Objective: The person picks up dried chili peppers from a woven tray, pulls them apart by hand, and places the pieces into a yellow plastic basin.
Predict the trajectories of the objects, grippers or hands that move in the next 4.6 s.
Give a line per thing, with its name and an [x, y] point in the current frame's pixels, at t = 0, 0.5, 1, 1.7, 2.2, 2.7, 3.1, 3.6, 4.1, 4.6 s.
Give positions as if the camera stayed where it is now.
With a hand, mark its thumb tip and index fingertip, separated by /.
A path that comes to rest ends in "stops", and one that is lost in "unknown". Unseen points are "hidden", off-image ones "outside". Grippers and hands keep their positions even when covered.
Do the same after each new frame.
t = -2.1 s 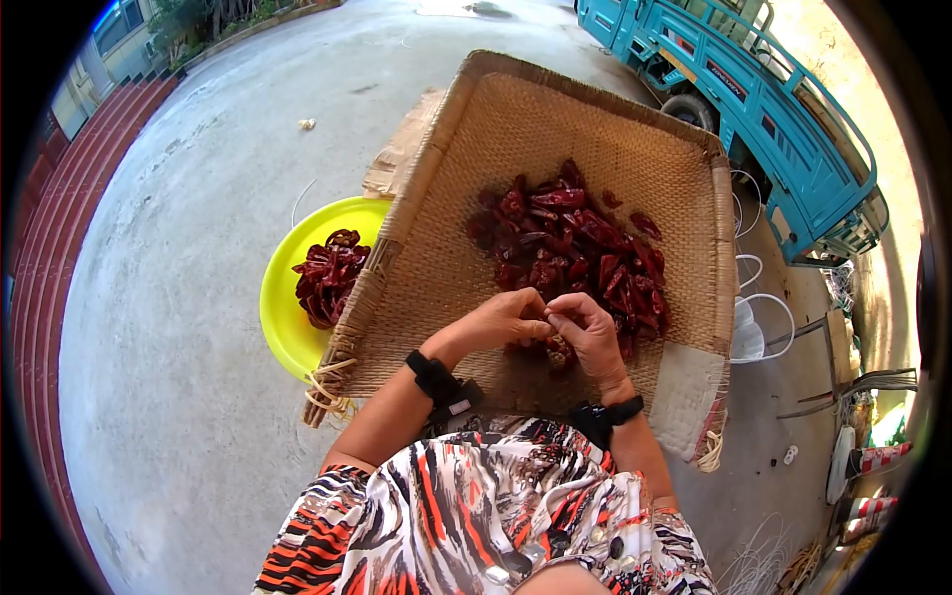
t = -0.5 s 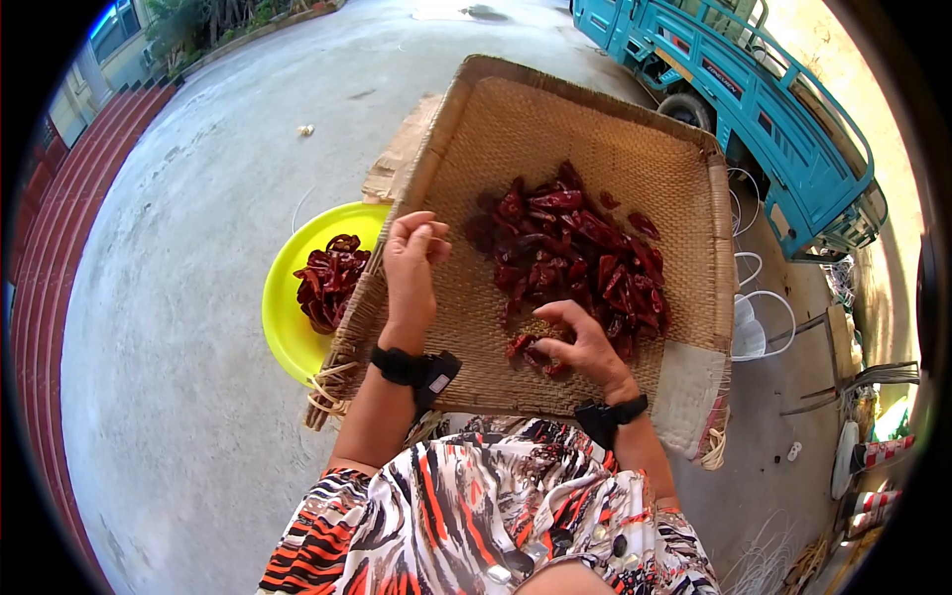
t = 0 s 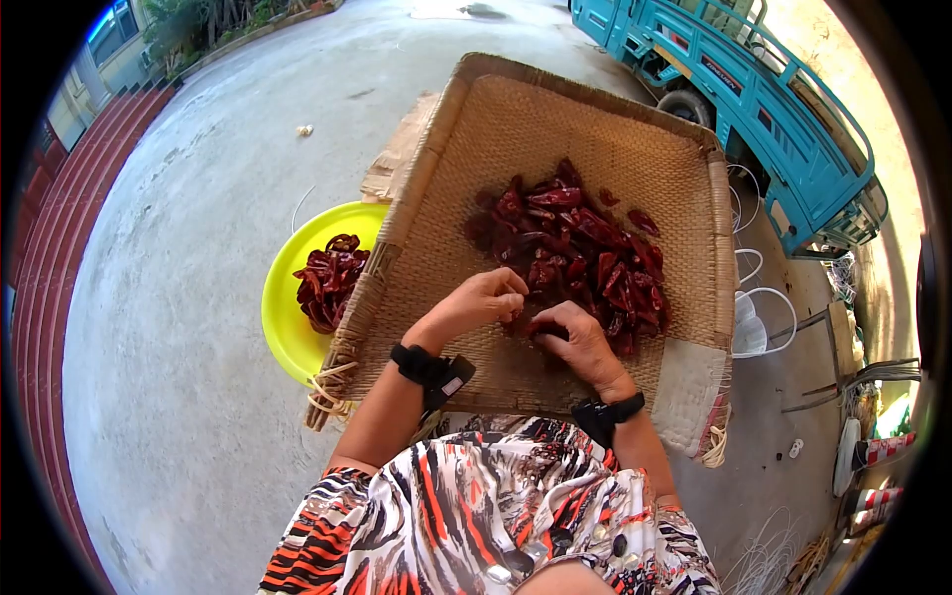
dried red chili pepper: [541, 330] [546, 314] [549, 310] [549, 316] stops
left hand: [523, 299]/[526, 295] [542, 320]/[539, 315] [547, 316]/[548, 316] [545, 325]/[546, 325] [546, 325]/[545, 325] [545, 325]/[544, 325] [543, 323]/[544, 323] [542, 323]/[542, 323] [538, 331]/[539, 325] [539, 335]/[539, 326]
right hand: [544, 340]/[537, 322] [553, 314]/[556, 307] [558, 309]/[561, 303] [554, 313]/[557, 306] [557, 310]/[559, 304] [553, 311]/[555, 305] [554, 311]/[554, 308] [553, 311]/[554, 307] [552, 312]/[551, 308] [558, 306]/[553, 307]

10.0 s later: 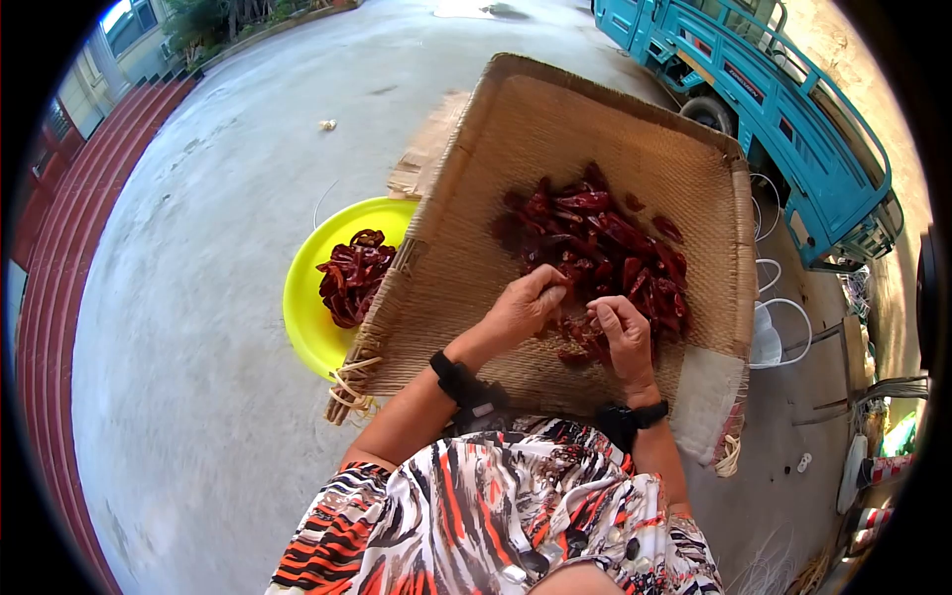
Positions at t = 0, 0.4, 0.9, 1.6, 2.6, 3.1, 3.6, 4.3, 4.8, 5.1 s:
dried red chili pepper: [559, 293] [396, 210] hidden hidden hidden hidden hidden hidden hidden hidden
dried red chili pepper: hidden hidden hidden [551, 274] [579, 303] [548, 262] hidden hidden hidden hidden
dried red chili pepper: hidden hidden hidden [627, 233] [627, 233] [627, 233] [624, 236] [582, 293] hidden hidden
left hand: [561, 288]/[560, 290] [401, 208]/[396, 208] [425, 219]/[403, 199] [538, 267]/[537, 266] [584, 290]/[582, 294] [527, 244]/[525, 249] [428, 210]/[408, 193] [565, 278]/[566, 274] [358, 218]/[323, 209] [493, 237]/[493, 216]
right hand: [597, 308]/[591, 305] [602, 339]/[610, 329] [606, 356]/[609, 338] [628, 312]/[634, 295] [583, 310]/[580, 304] [610, 299]/[614, 286] [628, 258]/[637, 236] [585, 309]/[587, 285] [655, 277]/[671, 256] [632, 281]/[628, 273]

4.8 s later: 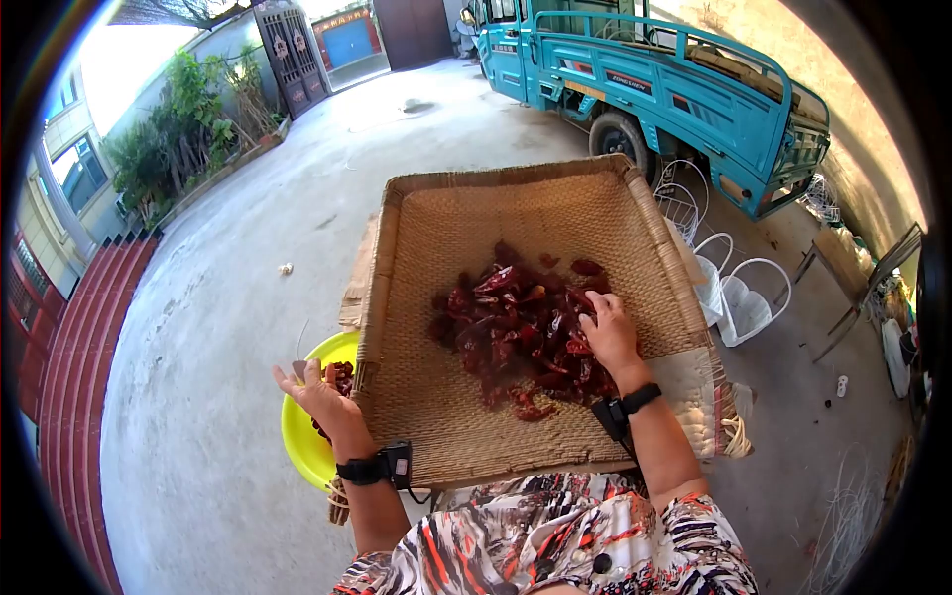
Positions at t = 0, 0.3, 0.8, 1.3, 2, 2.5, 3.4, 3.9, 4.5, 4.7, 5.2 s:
dried red chili pepper: hidden [541, 337] [504, 366] [463, 329] hidden hidden hidden hidden hidden hidden hidden
dried red chili pepper: hidden hidden hidden hidden [552, 363] [514, 364] [289, 364] hidden hidden hidden hidden
dried red chili pepper: hidden hidden hidden hidden hidden hidden [543, 373] [534, 359] [523, 368] [519, 375] [480, 343]
left hand: [312, 361]/[286, 359] [413, 346]/[410, 329] [491, 362]/[496, 364] [427, 341]/[431, 333] [413, 348]/[415, 334] [498, 368]/[506, 373] [283, 374]/[287, 370] [504, 376]/[502, 354] [514, 372]/[530, 374] [503, 365]/[526, 374] [461, 351]/[465, 348]
right hand: [586, 317]/[592, 292] [555, 333]/[548, 328] [517, 366]/[511, 354] [546, 345]/[550, 330] [561, 367]/[557, 346] [523, 369]/[523, 352] [547, 376]/[544, 359] [549, 356]/[544, 347] [532, 366]/[531, 355] [531, 370]/[529, 359] [549, 352]/[543, 349]

